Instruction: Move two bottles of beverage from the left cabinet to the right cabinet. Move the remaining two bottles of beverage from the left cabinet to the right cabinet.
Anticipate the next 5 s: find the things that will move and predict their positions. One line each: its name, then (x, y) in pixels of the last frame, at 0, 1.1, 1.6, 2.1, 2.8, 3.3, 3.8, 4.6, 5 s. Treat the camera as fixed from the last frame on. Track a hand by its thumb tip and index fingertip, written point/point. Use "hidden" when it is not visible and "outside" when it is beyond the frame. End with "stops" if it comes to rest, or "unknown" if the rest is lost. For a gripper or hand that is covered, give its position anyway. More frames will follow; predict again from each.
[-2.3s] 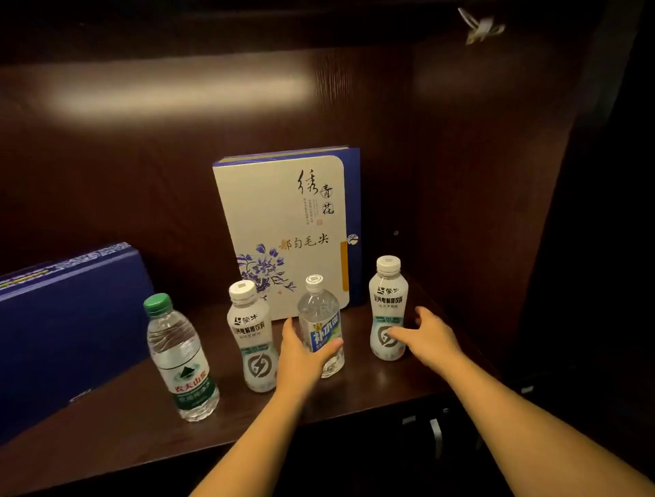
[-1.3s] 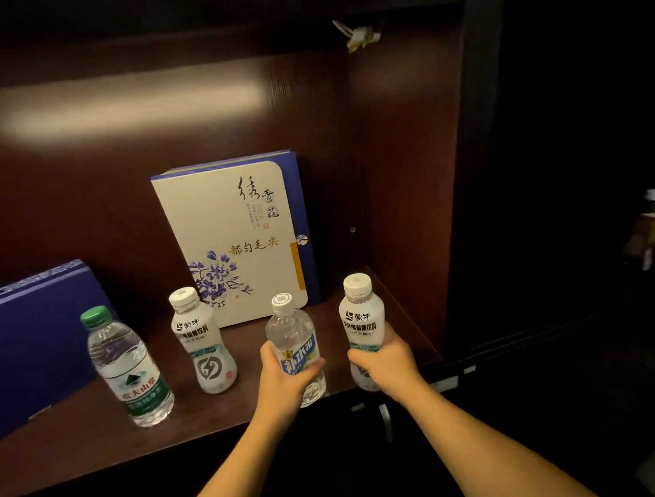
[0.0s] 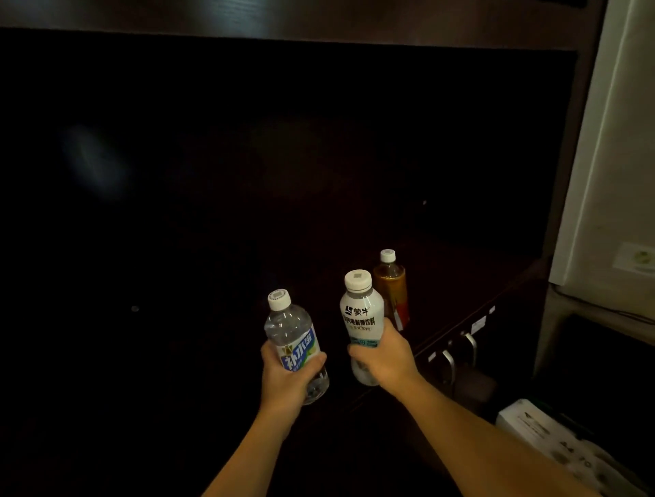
clear bottle with blue label: (296, 346) (309, 327) stops
white drink bottle with teal band: (363, 327) (352, 305) (358, 304) stops
white drink bottle with teal band: outside outside outside outside outside outside outside (256, 448) (267, 369)
green-capped water bottle: outside outside outside outside outside outside hidden (146, 496) (185, 404)
left hand: (323, 357)/(285, 334) (324, 355)/(276, 330) (191, 482)/(175, 451) unknown
right hand: (349, 353)/(361, 329) (341, 342)/(361, 319) (258, 432)/(278, 406) outside outside outside outside (224, 491)/(255, 448) (246, 399)/(262, 373)

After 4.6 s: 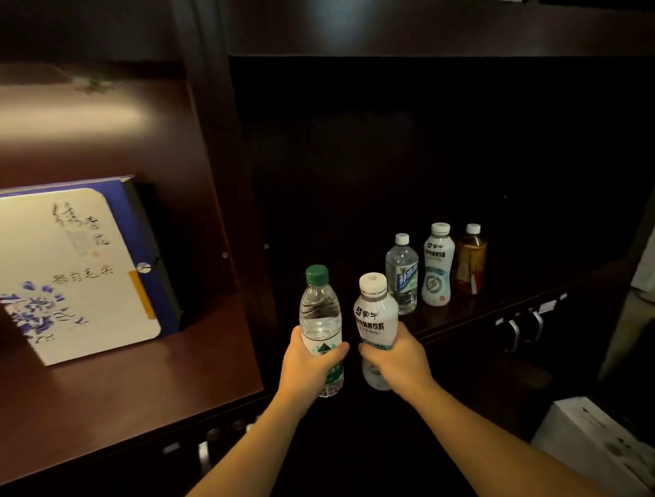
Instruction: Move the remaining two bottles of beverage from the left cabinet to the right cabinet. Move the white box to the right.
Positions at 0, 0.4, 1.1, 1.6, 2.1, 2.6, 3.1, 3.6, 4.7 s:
white drink bottle with teal band: (377, 330) (372, 296) (360, 284) stops
green-capped water bottle: (322, 330) (322, 301) (320, 289) (319, 291) (319, 291) hidden hidden hidden hidden
white box with blue flowers: (82, 271) (82, 271) (82, 271) (82, 271) (82, 271) (82, 271) (99, 266) (94, 276) (89, 307)
left hand: (347, 346)/(322, 327) (343, 311)/(320, 301) (347, 302)/(313, 287) (302, 338)/(300, 337) outside outside (66, 358)/(44, 353) (68, 359)/(50, 353) (15, 437)/(12, 423)
right hand: (359, 346)/(375, 330) (359, 310)/(368, 298) (348, 302)/(357, 289) (328, 318)/(342, 311) (137, 392)/(159, 379) (154, 350)/(175, 335) (157, 337)/(172, 314) (162, 337)/(175, 322) (164, 395)/(185, 376)

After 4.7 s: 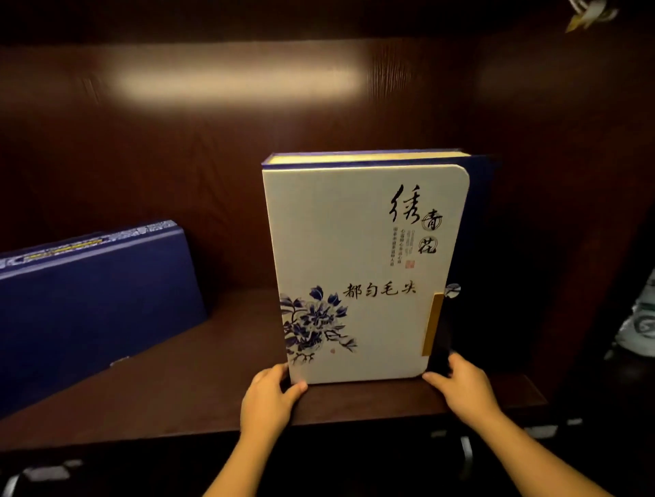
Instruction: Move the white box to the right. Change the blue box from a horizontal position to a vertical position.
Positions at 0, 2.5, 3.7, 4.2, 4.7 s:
dark blue gift box: (94, 310) hidden hidden hidden (157, 330)

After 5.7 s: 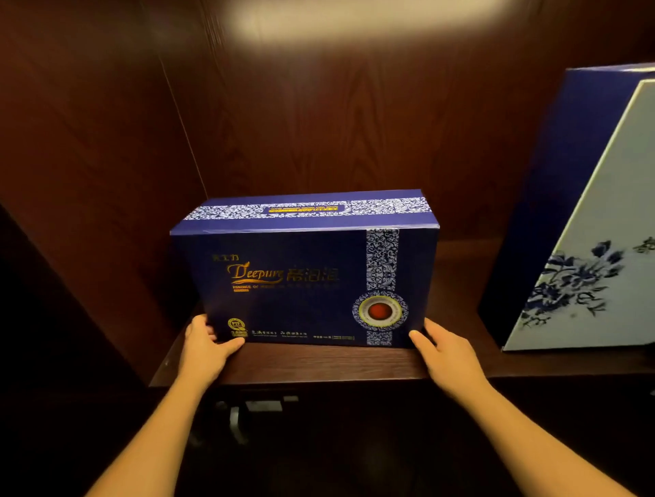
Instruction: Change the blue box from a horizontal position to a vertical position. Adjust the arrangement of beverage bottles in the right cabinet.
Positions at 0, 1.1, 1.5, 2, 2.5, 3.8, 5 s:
dark blue gift box: (309, 275) (287, 282) (339, 280) hidden hidden hidden hidden
left hand: (242, 342)/(210, 318) (240, 366)/(203, 342) (396, 391)/(395, 384) outside outside outside outside
right hand: (413, 332)/(409, 317) (411, 350)/(412, 323) (603, 361)/(578, 353) outside outside outside outside

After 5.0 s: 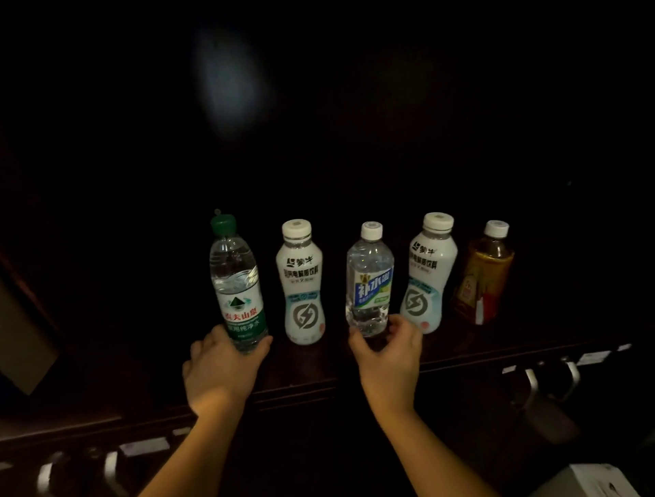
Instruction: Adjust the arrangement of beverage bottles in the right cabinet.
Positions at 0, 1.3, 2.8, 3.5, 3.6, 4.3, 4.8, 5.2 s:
clear bottle with blue label: (369, 281) (367, 281) (367, 281) (367, 281) (367, 281) (367, 281) (363, 279) (345, 283)
green-capped water bottle: (237, 285) (237, 287) (236, 287) (236, 287) (236, 287) (238, 287) (245, 287) (256, 287)
left hand: (266, 335)/(224, 335) (270, 334)/(221, 335) (272, 334)/(220, 333) (270, 334)/(221, 333) (270, 334)/(222, 334) (267, 335)/(225, 336) (274, 336)/(235, 336) (271, 339)/(244, 325)
right hand: (351, 331)/(388, 316) (398, 305)/(440, 307) (449, 299)/(502, 298) (455, 303)/(499, 297) (455, 303)/(496, 298) (384, 326)/(424, 293) (344, 322)/(367, 304) (327, 323)/(352, 300)

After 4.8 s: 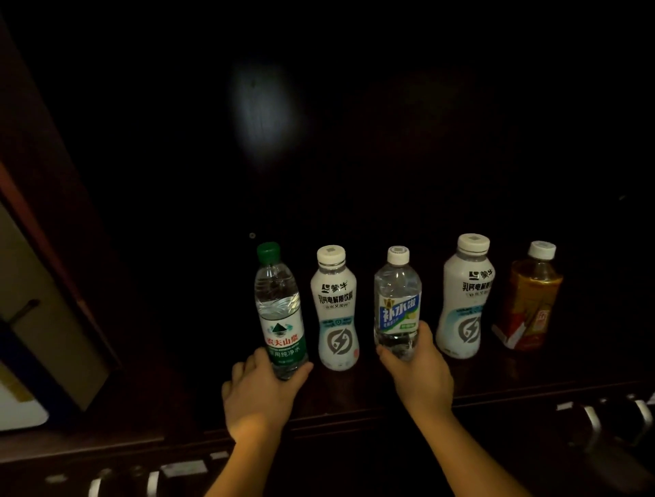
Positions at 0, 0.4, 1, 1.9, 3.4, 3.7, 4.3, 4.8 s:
clear bottle with blue label: (397, 303) (379, 308) stops
white drink bottle with teal band: (466, 297) (466, 297) (466, 297) (432, 301) (421, 300) stops
green-capped water bottle: (280, 312) (290, 312) (291, 312) (291, 312) (291, 310) (291, 309) (291, 312) (258, 327)
amber tea bottle: (531, 297) (531, 297) (531, 297) (531, 297) (512, 299) (476, 302) (464, 301) (442, 317)
left hand: (308, 362)/(270, 359) (305, 364)/(278, 348) (309, 367)/(275, 344) (308, 366)/(281, 341) (307, 365)/(276, 342) (306, 366)/(275, 341) (314, 373)/(278, 342) (174, 432)/(183, 413)
right hand: (379, 348)/(403, 330) (361, 350)/(387, 326) (428, 346)/(445, 338) (419, 344)/(429, 325) (488, 332)/(511, 312) (456, 336)/(480, 315) (442, 344)/(466, 321) (365, 392)/(385, 378)

